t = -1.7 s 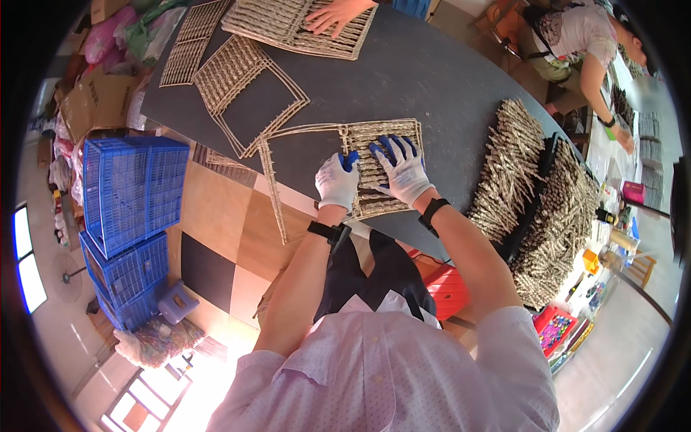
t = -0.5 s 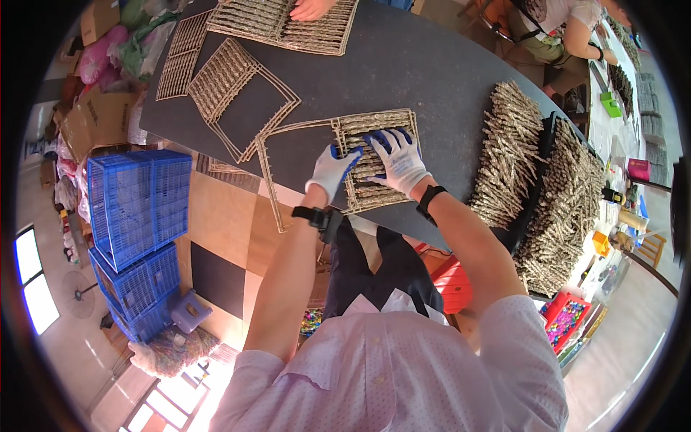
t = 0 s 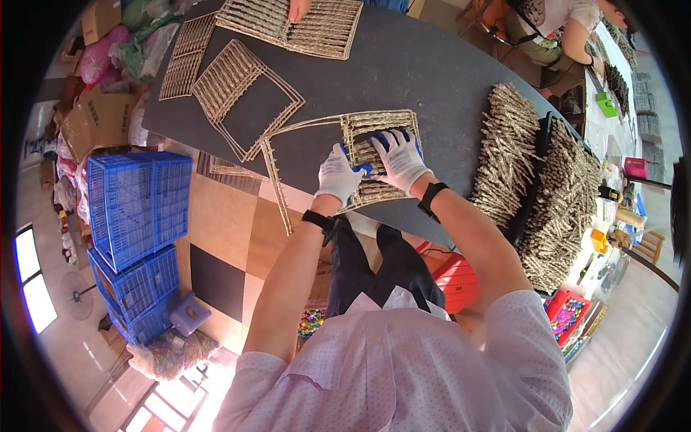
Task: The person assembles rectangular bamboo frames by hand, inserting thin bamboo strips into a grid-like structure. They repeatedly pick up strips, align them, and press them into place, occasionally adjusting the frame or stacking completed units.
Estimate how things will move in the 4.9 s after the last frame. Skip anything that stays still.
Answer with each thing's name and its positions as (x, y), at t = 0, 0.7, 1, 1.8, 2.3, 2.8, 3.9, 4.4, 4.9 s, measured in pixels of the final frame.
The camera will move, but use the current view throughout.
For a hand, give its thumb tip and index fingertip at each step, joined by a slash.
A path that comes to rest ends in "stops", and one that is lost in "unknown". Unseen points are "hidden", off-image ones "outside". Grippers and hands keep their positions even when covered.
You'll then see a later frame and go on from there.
tan rectangular strip frames: (345, 160) (349, 158) (345, 159) (335, 151) (348, 152) (359, 146) (367, 140) (375, 141) (364, 149)
large bunch of twisted strips: (378, 153) (378, 153) (378, 153) (378, 153) (363, 130) (371, 125) (370, 129) (368, 149) (374, 126)
left hand: (363, 170)/(344, 152) (363, 172)/(346, 158) (359, 165)/(347, 155) (345, 157)/(331, 145) (350, 158)/(336, 143) (369, 156)/(348, 135) (378, 165)/(376, 135) (393, 163)/(388, 134) (372, 163)/(363, 136)
right hand: (375, 175)/(376, 137) (378, 173)/(377, 138) (370, 174)/(374, 143) (369, 161)/(356, 132) (374, 157)/(372, 127) (383, 151)/(382, 125) (385, 150)/(381, 133) (374, 156)/(366, 146) (373, 142)/(378, 140)

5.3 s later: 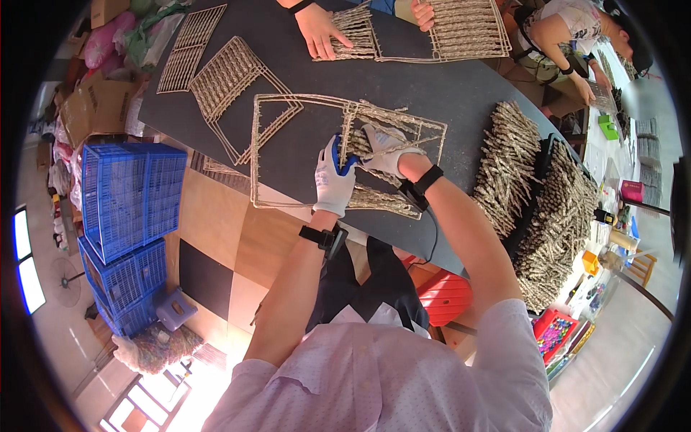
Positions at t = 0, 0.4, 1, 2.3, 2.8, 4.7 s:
tan rectangular strip frames: (345, 151) (339, 159) (333, 159) (342, 163) (361, 168) (338, 133)
large bunch of twisted strips: (369, 140) (366, 141) (436, 110) (504, 162) (504, 162) hidden
small bunch of twisted strips: (378, 200) (378, 200) (378, 200) (368, 201) (385, 205) (353, 192)
left hand: (353, 161)/(336, 136) (356, 166)/(341, 148) (346, 166)/(333, 149) (350, 173)/(338, 156) (366, 180)/(359, 163) (353, 139)/(355, 125)
right hand: (364, 167)/(369, 127) (367, 164)/(369, 125) (416, 114)/(425, 98) (359, 201)/(375, 156) (361, 215)/(359, 199) (358, 208)/(355, 183)

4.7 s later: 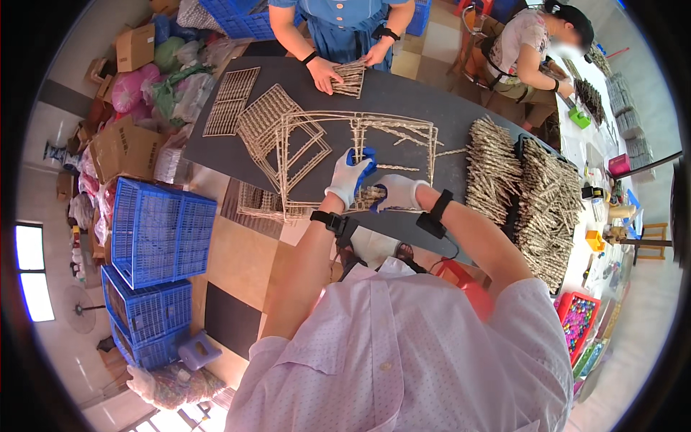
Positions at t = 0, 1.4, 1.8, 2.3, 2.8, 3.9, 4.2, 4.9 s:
tan rectangular strip frames: (358, 158) (349, 173) (366, 171) (341, 161) (351, 162) (341, 164) (351, 156) (340, 163)
small bunch of twisted strips: (374, 197) (496, 165) hidden hidden hidden hidden hidden hidden
few twisted strips: (397, 132) (397, 132) (385, 142) (427, 103) (398, 149) (501, 152) hidden hidden
left hand: (370, 160)/(370, 152) (361, 174)/(363, 169) (376, 177)/(375, 174) (347, 172)/(344, 165) (357, 171)/(355, 153) (350, 169)/(351, 166) (362, 161)/(364, 154) (352, 168)/(352, 160)
right hand: (379, 210)/(374, 195) (447, 166)/(454, 141) (398, 149)/(390, 135) (432, 93)/(425, 91) (403, 158)/(391, 164) (499, 169)/(502, 152) (408, 192)/(409, 177) (367, 220)/(371, 199)

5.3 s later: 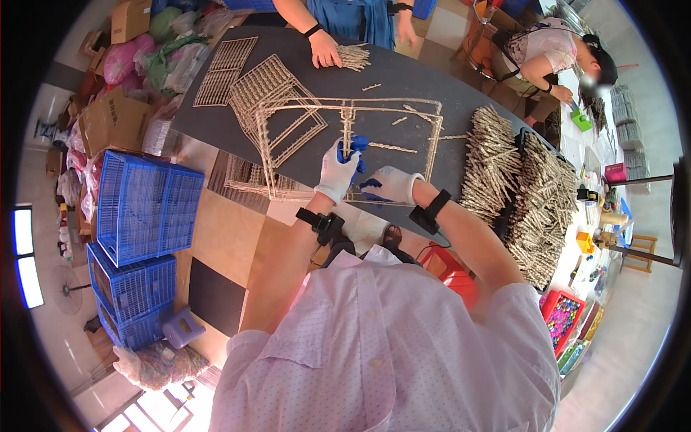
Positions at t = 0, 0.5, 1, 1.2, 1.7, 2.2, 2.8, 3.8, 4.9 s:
tan rectangular strip frames: (348, 147) (297, 163) (251, 225) (244, 254) (243, 188) (242, 177) stops
tan half-filled strip frames: (275, 106) (275, 106) (275, 106) (275, 106) (275, 106) (275, 106) (276, 106) (270, 130) (323, 125)
left hand: (358, 152)/(359, 143) (309, 166)/(307, 159) (257, 218)/(255, 218) (252, 249)/(251, 250) (255, 195)/(254, 196) (270, 177)/(267, 176) (261, 137)/(254, 134) (302, 120)/(321, 111) (330, 138)/(327, 116)
right hand: (365, 197)/(369, 190) (451, 179)/(453, 163) (441, 161)/(445, 144) (371, 192)/(367, 175) (370, 200)/(374, 188) (369, 199)/(376, 191) (323, 101)/(334, 99) (339, 166)/(335, 155) (453, 165)/(449, 142)

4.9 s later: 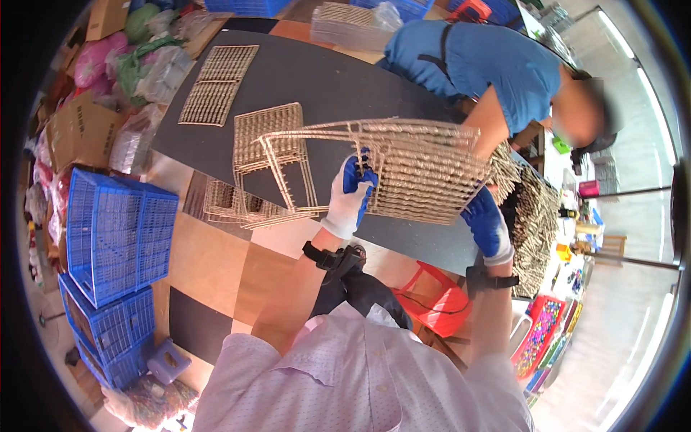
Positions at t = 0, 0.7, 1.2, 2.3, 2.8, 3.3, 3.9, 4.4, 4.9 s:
tan half-filled strip frames: (369, 171) (412, 224) (407, 238) (398, 207) stops
left hand: (367, 181)/(362, 155) (413, 238)/(421, 208) (405, 243)/(412, 225) (400, 204)/(387, 182) (402, 209)/(394, 189) (398, 208)/(392, 190) (401, 203)/(390, 188) (402, 207)/(375, 196) (405, 199)/(387, 195)
right hand: (489, 214)/(475, 187) (463, 234)/(470, 213) (445, 240)/(444, 233) (431, 214)/(434, 211) (436, 178)/(435, 183) (440, 176)/(438, 181) (443, 203)/(456, 187) (409, 213)/(413, 192) (408, 214)/(411, 198)

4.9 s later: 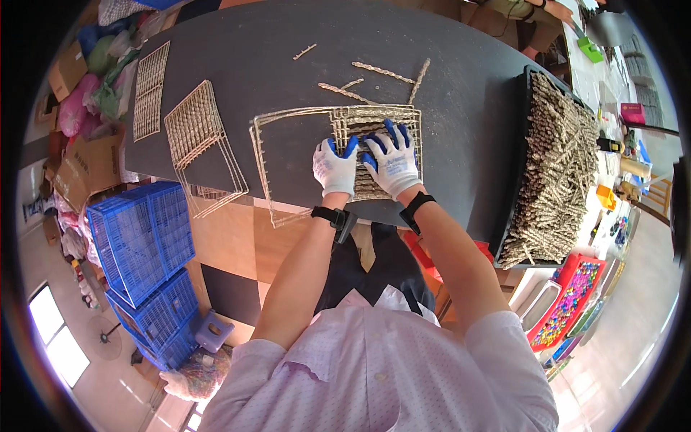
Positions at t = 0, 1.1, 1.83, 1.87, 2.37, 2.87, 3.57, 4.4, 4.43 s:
tan half-filled strip frames: (341, 153) (334, 157) (337, 161) (338, 161) (339, 157) (352, 154) (377, 172) (326, 142) (327, 143)
bunch of twisted strips: (378, 151) (378, 151) (378, 151) (378, 151) (371, 149) (383, 146) (362, 143) (353, 149) (352, 148)
left hand: (357, 143)/(335, 143) (351, 162)/(330, 148) (356, 163)/(333, 152) (356, 164)/(334, 153) (362, 165)/(335, 154) (373, 164)/(349, 144) (398, 184)/(379, 156) (336, 155)/(327, 130) (338, 157)/(328, 131)

